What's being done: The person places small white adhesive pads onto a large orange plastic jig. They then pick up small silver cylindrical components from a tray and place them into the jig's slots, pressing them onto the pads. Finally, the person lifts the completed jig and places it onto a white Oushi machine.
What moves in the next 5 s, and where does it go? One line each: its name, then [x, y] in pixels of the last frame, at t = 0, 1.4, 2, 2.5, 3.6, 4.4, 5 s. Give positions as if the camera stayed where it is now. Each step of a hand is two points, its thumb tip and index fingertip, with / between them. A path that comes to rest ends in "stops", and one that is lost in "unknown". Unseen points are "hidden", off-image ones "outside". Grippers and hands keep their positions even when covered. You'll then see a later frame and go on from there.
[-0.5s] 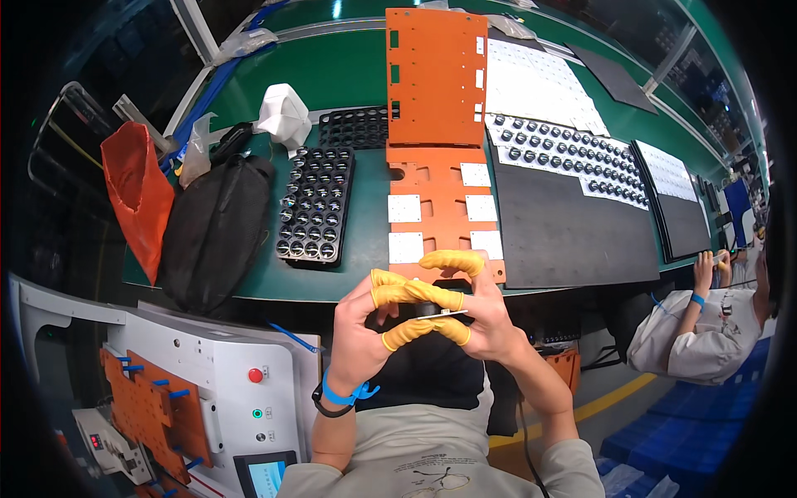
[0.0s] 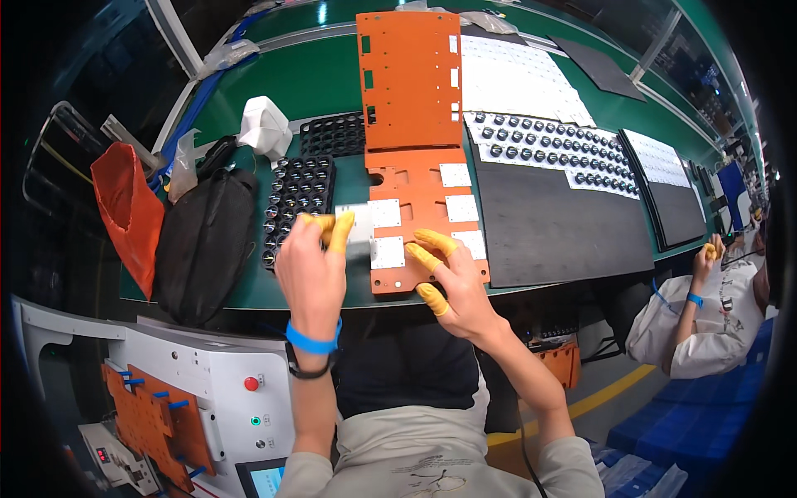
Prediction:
white square plate with lens component: [352, 223] [383, 180] [383, 180] [383, 180] hidden hidden hidden
orange hinged jig with white label: [417, 164] [417, 164] [417, 164] [424, 212] [304, 242] [136, 428] [132, 426]
left hand: [350, 222]/[335, 227] [365, 199]/[354, 196] [399, 235]/[383, 240] [368, 263]/[354, 234] [373, 381]/[300, 350] [175, 460]/[174, 467] [176, 449]/[173, 458]
right hand: [414, 289]/[415, 248] [422, 286]/[420, 254] [439, 75]/[466, 69] [478, 168]/[493, 138] [442, 272]/[417, 203] [122, 392]/[132, 391] [130, 377]/[112, 356]

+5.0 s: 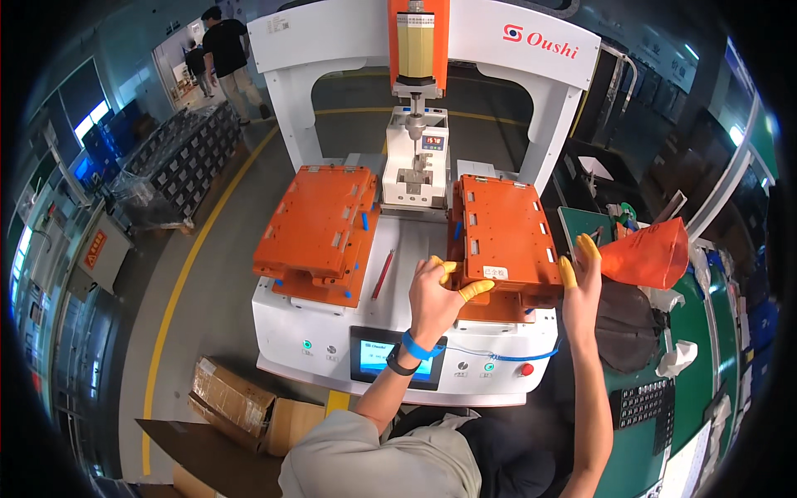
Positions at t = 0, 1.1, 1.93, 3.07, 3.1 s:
orange hinged jig: [316, 222] [314, 216] [306, 193] [578, 458] [580, 462]
left hand: [487, 287]/[459, 267] [296, 260]/[308, 283] [269, 210]/[288, 211] [536, 402]/[571, 411] [546, 413]/[576, 420]
right hand: [565, 262]/[577, 240] [462, 396]/[476, 369] [464, 401]/[471, 385] outside/[549, 482] outside/[553, 486]

